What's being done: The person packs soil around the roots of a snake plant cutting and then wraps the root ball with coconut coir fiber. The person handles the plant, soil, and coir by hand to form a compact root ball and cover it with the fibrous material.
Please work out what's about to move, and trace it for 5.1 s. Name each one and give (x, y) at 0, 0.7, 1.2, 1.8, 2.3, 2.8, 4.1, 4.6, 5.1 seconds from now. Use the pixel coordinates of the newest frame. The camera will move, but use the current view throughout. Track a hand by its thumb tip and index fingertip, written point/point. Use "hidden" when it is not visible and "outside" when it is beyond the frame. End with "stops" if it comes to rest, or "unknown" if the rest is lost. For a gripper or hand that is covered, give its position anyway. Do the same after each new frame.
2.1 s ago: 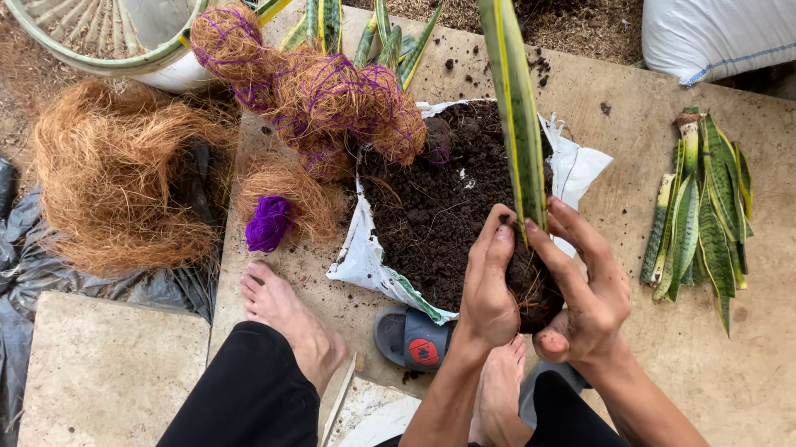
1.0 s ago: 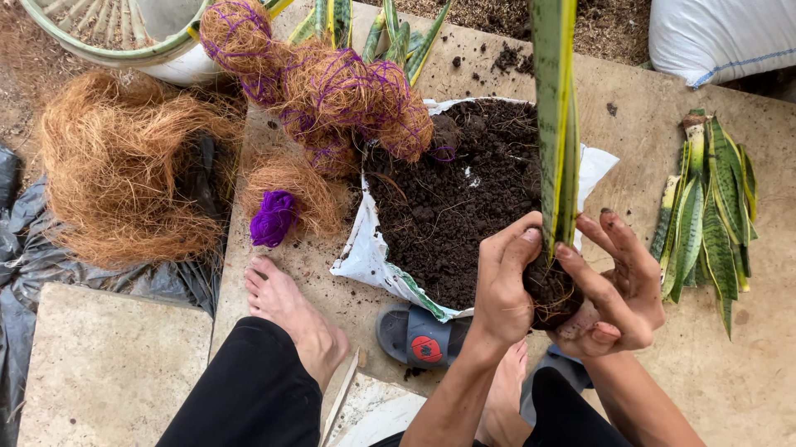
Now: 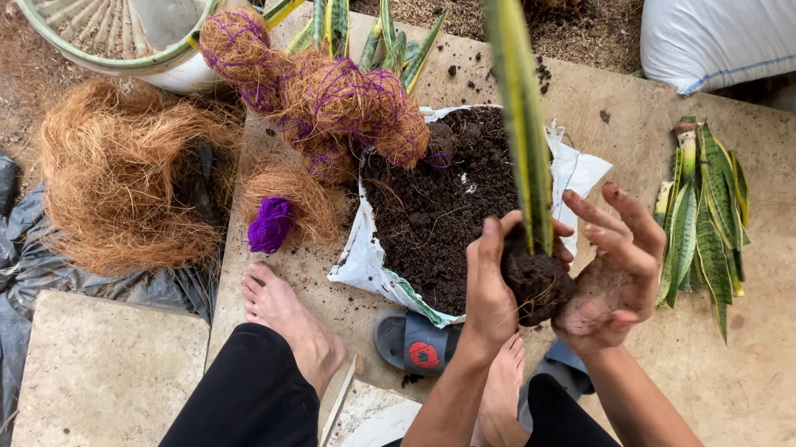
snake plant cutting with soil root ball: (536, 217) (551, 227) (530, 209) (510, 217) (536, 202) (544, 198) (555, 194) (507, 207) (543, 260)
left hand: (485, 222)/(556, 232) (531, 218)/(553, 196) (518, 218)/(528, 192) (506, 228)/(499, 162) (475, 211)/(518, 185) (512, 211)/(525, 201) (526, 214)/(540, 207) (505, 226)/(534, 216) (507, 221)/(527, 218)
right hand: (633, 317)/(593, 222) (585, 228)/(544, 221) (560, 218)/(529, 215) (541, 223)/(509, 221) (547, 220)/(515, 212) (550, 211)/(517, 200) (572, 189)/(517, 196) (591, 213)/(515, 211) (548, 187)/(516, 190)

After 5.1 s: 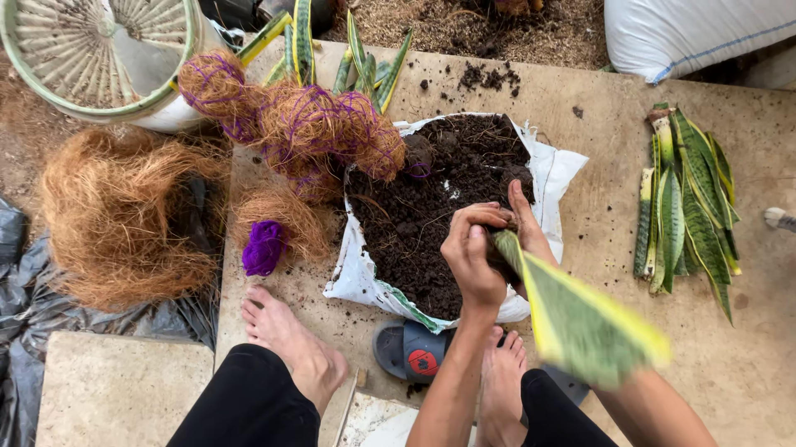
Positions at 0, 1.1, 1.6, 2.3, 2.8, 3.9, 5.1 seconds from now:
snake plant cutting with soil root ball: (522, 261) (480, 277) (490, 284) (439, 285) (419, 258) (423, 256) (380, 235)
left hand: (476, 227)/(498, 222) (440, 209)/(475, 203) (439, 223)/(467, 217) (439, 216)/(470, 214) (443, 218)/(465, 214) (450, 220)/(464, 222) (391, 217)/(411, 205)
right hand: (524, 191)/(496, 198) (486, 197)/(466, 213) (489, 182)/(451, 192) (495, 204)/(466, 155) (490, 230)/(450, 169) (493, 243)/(469, 191) (444, 204)/(445, 184)

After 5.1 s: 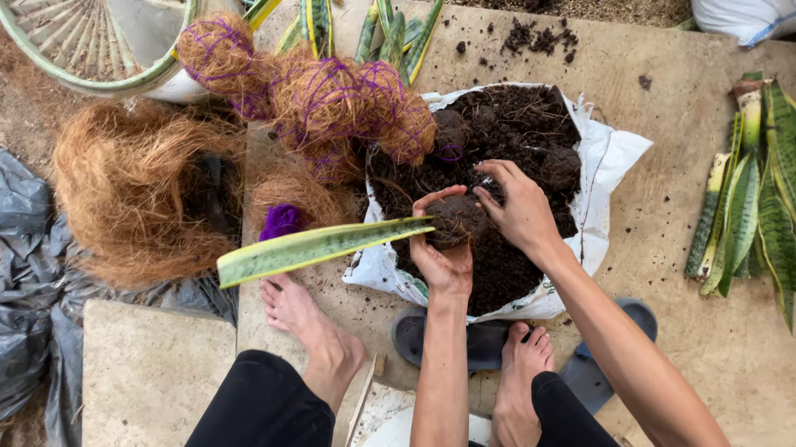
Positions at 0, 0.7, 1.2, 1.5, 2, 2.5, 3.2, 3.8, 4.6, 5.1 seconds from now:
snake plant cutting with soil root ball: (400, 228) (404, 233) (405, 226) (407, 223) (396, 220) (406, 217) (415, 222) (426, 226) (440, 250) (440, 255)
small dark soil clump: hidden hidden (486, 127) (481, 131) (523, 164) (555, 211) (557, 232) hidden hidden hidden
left hand: (413, 208)/(437, 194) (416, 213)/(439, 198) (418, 210)/(441, 195) (422, 207)/(444, 192) (407, 208)/(435, 190) (422, 206)/(451, 191) (432, 209)/(465, 197) (453, 212)/(482, 204) (464, 230)/(494, 224) (454, 233)/(493, 230)
right hand: (475, 191)/(478, 168) (483, 150)/(488, 113) (469, 139)/(487, 114) (468, 138)/(487, 122) (520, 172)/(523, 152) (536, 216)/(543, 187) (541, 234)/(547, 207) (554, 231)/(558, 175) (536, 172)/(487, 215) (548, 191)/(491, 212)

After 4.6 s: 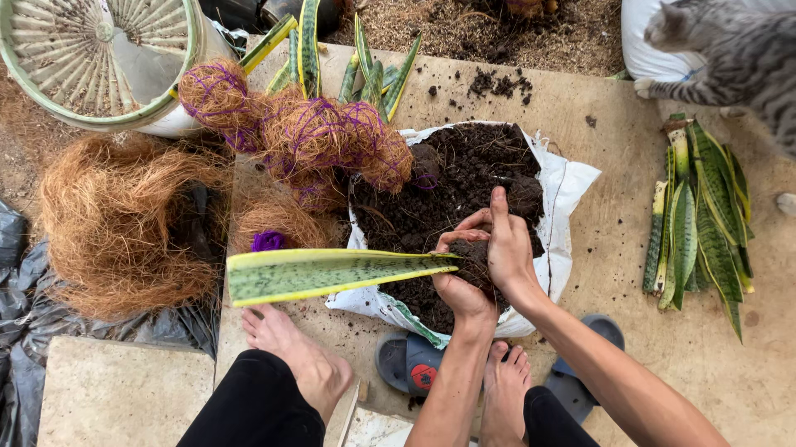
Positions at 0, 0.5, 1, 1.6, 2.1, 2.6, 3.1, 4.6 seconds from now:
snake plant cutting with soil root ball: (420, 263) (420, 267) (411, 257) (423, 252) (434, 258) (432, 208) (455, 226) (535, 224)
left hand: (441, 245)/(468, 238) (432, 248)/(466, 243) (427, 245)/(454, 232) (431, 238)/(477, 239) (436, 244)/(481, 244) (461, 223)/(476, 218) (494, 238)/(508, 241) (496, 240)/(500, 231)
right hand: (501, 191)/(462, 232) (511, 205)/(465, 229) (529, 250)/(499, 223) (518, 216)/(493, 200) (502, 208)/(468, 226) (550, 231)/(491, 236) (537, 233)/(500, 270) (521, 216)/(496, 239)

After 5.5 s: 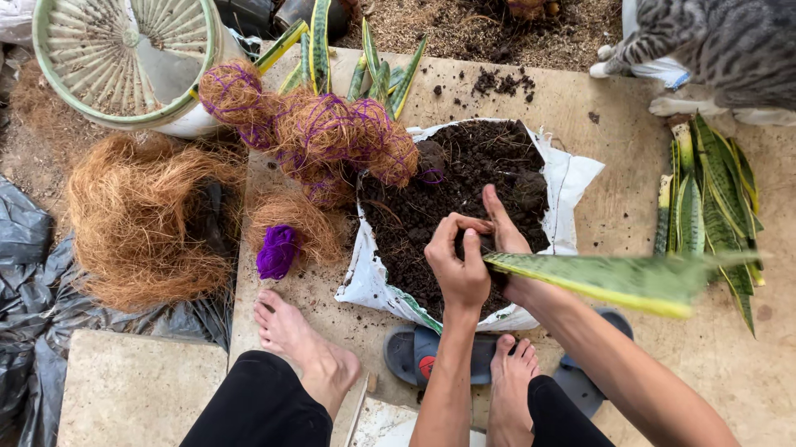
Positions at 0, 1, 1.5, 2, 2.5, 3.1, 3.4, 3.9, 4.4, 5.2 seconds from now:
snake plant cutting with soil root ball: (512, 263) (475, 206) (464, 200) (487, 189) (472, 198) (458, 206) (459, 207) (427, 210) (430, 213) (417, 216)
left hand: (472, 227)/(480, 228) (506, 228)/(479, 212) (511, 217)/(487, 205) (465, 219)/(497, 209) (475, 216)/(493, 211) (482, 232)/(469, 208) (464, 233)/(451, 212) (454, 228)/(455, 215) (407, 232)/(462, 224) (450, 228)/(455, 224)
right hand: (499, 194)/(472, 199) (527, 197)/(485, 241) (550, 218)/(487, 219) (561, 214)/(505, 198) (574, 222)/(525, 181) (520, 233)/(522, 219) (503, 240)/(500, 229) (483, 268)/(484, 241) (478, 270)/(487, 239) (494, 266)/(495, 240)

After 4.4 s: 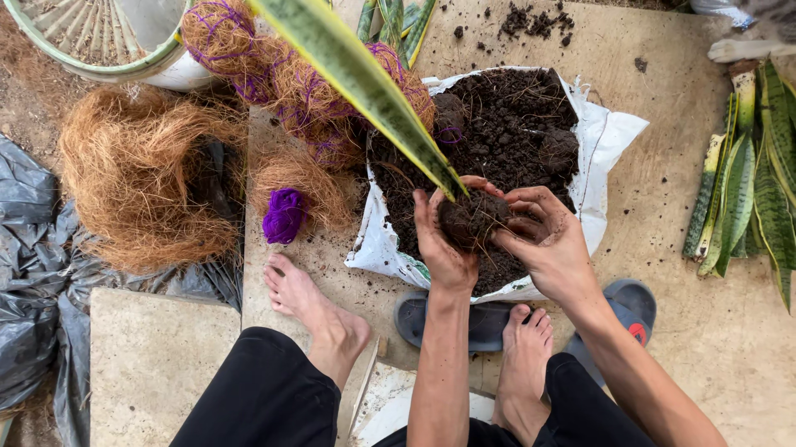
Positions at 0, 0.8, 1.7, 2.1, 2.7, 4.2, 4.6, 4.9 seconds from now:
snake plant cutting with soil root ball: (442, 174) (427, 178) (419, 192) (402, 203) (382, 195) (384, 173) (394, 176) (393, 177)
dark soil ball with purple thread: (448, 118) (448, 118) (448, 118) (448, 118) (448, 118) (464, 151) (473, 174) (476, 174)
left hand: (415, 195)/(478, 187) (464, 193)/(470, 188) (460, 200)/(464, 202) (446, 207)/(451, 209) (425, 192)/(429, 195) (422, 171)/(426, 167) (433, 175)/(437, 170) (431, 176)/(433, 172)
right hand: (493, 238)/(505, 203) (511, 235)/(514, 206) (552, 226)/(544, 215) (542, 222)/(530, 211) (502, 148)/(495, 139) (478, 177)/(472, 123) (481, 198)/(490, 152) (481, 200)/(495, 152)

